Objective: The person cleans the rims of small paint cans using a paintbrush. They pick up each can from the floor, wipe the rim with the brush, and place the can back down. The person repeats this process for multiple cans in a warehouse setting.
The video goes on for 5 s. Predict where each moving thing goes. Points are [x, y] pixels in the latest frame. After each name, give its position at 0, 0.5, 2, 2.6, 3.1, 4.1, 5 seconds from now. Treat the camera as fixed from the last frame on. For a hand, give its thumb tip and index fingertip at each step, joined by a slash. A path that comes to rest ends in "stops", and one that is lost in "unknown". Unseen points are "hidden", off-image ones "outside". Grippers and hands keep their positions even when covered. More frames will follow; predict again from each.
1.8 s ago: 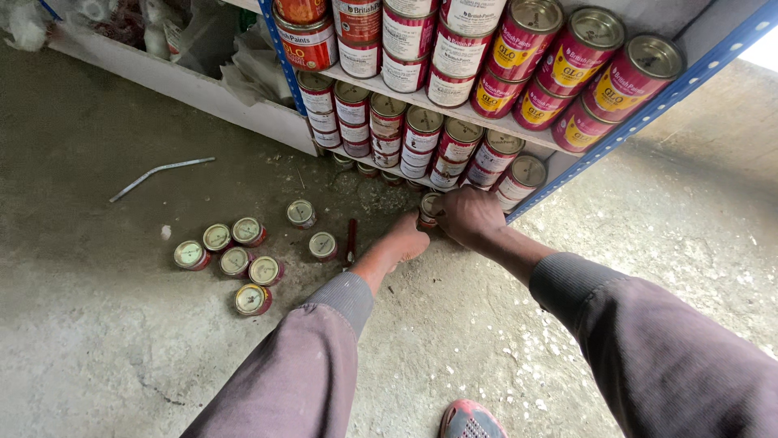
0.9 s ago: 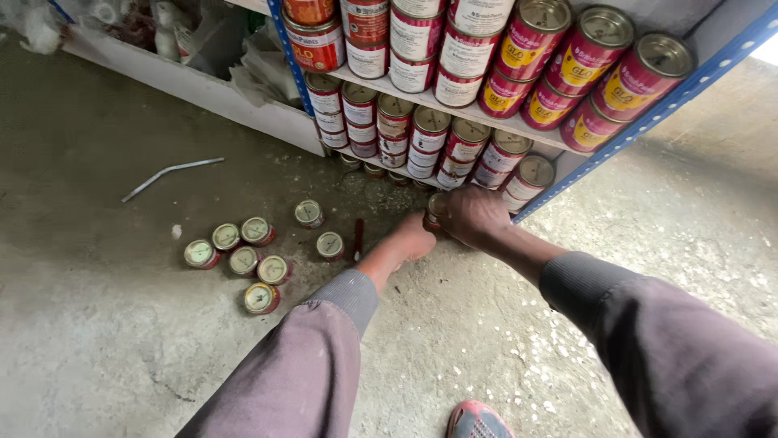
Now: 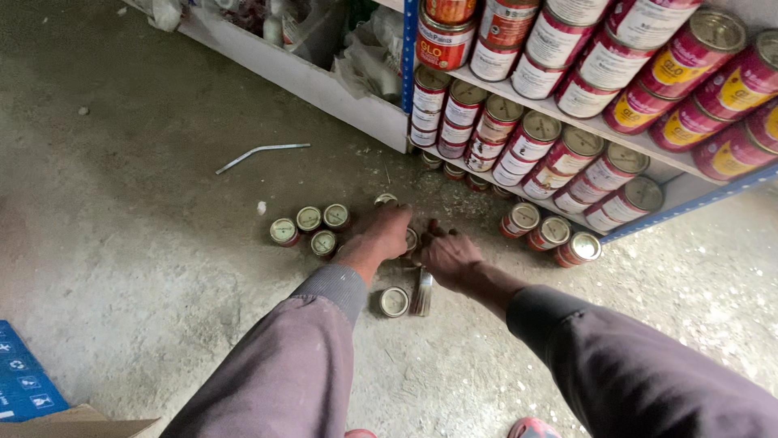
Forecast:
paintbrush with red handle: [424, 280] [423, 238] outside outside outside outside outside
small red paint can: [337, 218] hidden outside outside outside outside outside
left hand: [401, 240]/[404, 222] [362, 204]/[364, 207] outside/[293, 14] outside/[286, 9] outside outside outside
right hand: [425, 262]/[427, 260] [424, 232]/[411, 232] outside outside outside outside outside

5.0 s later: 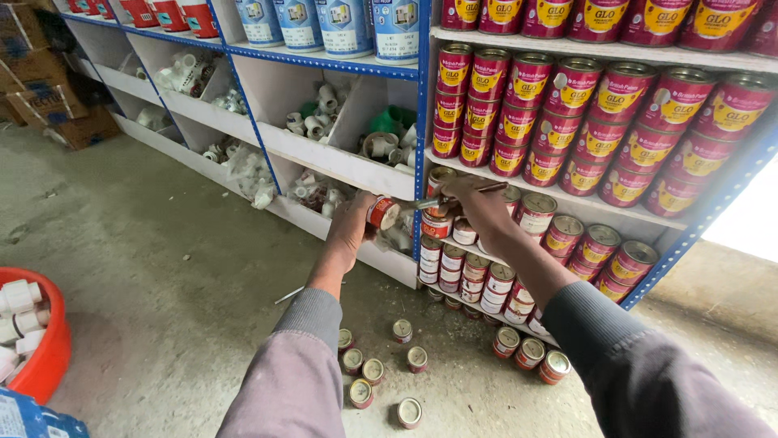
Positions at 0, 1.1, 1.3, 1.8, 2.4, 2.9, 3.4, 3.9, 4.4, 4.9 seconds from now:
paintbrush with red handle: [442, 200] [442, 195] [453, 193] [450, 183] [441, 194] [439, 208] [446, 216] [449, 185] [432, 200] [443, 195]
small red paint can: [383, 213] [393, 207] [393, 206] [391, 203] [397, 209] [405, 209] [420, 212] [389, 218] [391, 220] [399, 220]
left hand: [378, 199]/[381, 212] [390, 197]/[389, 200] [392, 196]/[387, 195] [396, 199]/[368, 177] [399, 223]/[394, 166] [421, 220]/[402, 161] [433, 226]/[425, 174] [397, 233]/[389, 209] [397, 231]/[395, 206] [400, 235]/[403, 210]
right hand: [442, 185]/[440, 191] [447, 182]/[443, 190] [453, 177]/[449, 185] [454, 172]/[443, 178] [432, 180]/[428, 194] [433, 196]/[431, 204] [440, 207]/[434, 215] [449, 183]/[438, 183] [426, 191]/[422, 209] [440, 182]/[443, 209]

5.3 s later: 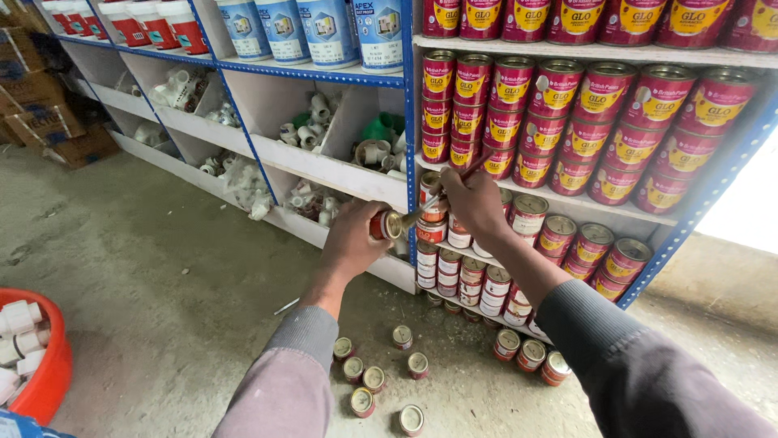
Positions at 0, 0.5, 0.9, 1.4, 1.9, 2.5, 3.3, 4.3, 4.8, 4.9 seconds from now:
paintbrush with red handle: [438, 196] [445, 194] [428, 195] [429, 199] [434, 196] [442, 181] [441, 187] [430, 183] [432, 181] [422, 204]
small red paint can: [385, 225] [394, 214] [401, 234] [390, 226] [393, 222] [394, 221] [383, 208] stops
left hand: [390, 240]/[388, 213] [409, 226]/[399, 202] [403, 244]/[405, 222] [395, 244]/[391, 217] [399, 238]/[396, 209] [401, 234]/[395, 207] [404, 207]/[387, 201] [368, 194]/[370, 208] [379, 194]/[373, 205] [379, 196]/[376, 208]
right hand: [443, 175]/[434, 200] [453, 180]/[441, 191] [421, 196]/[435, 215] [418, 182]/[440, 215] [438, 174]/[440, 197] [450, 165]/[436, 183] [443, 167]/[433, 189] [433, 166]/[425, 179] [431, 169]/[423, 182] [420, 184]/[414, 201]

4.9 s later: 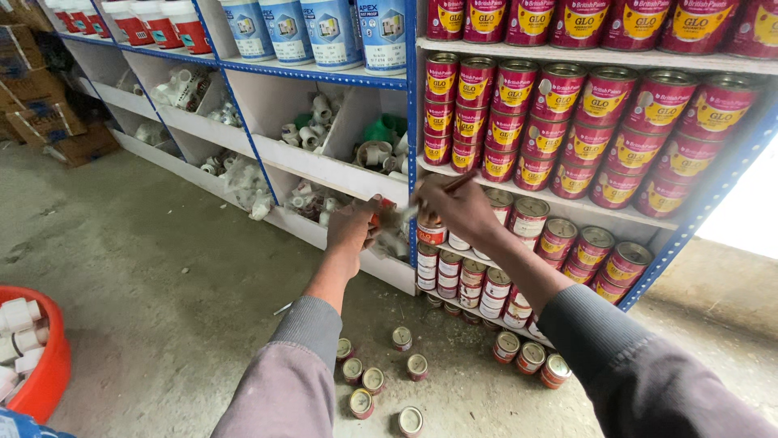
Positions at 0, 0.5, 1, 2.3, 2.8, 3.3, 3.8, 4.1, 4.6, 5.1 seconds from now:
paintbrush with red handle: [423, 204] [436, 187] [428, 204] [435, 196] [427, 222] [427, 256] [455, 338] [471, 387] [461, 392] [461, 392]
small red paint can: [381, 213] [385, 209] [376, 205] [392, 219] [389, 215] [402, 240] [431, 326] [457, 357] [464, 343] [468, 341]
left hand: [380, 196]/[376, 208] [384, 194]/[378, 208] [363, 193]/[367, 208] [387, 200]/[386, 211] [384, 201]/[383, 214] [415, 233]/[396, 227] [447, 324]/[430, 320] [472, 354]/[455, 347] [465, 337]/[463, 338] [462, 330]/[467, 329]
right hand: [421, 184]/[415, 201] [435, 172]/[430, 187] [432, 180]/[424, 194] [439, 172]/[429, 187] [424, 206]/[420, 224] [423, 243]/[417, 239] [439, 331]/[448, 341] [460, 381]/[469, 392] [473, 348]/[468, 328] [472, 336]/[472, 330]

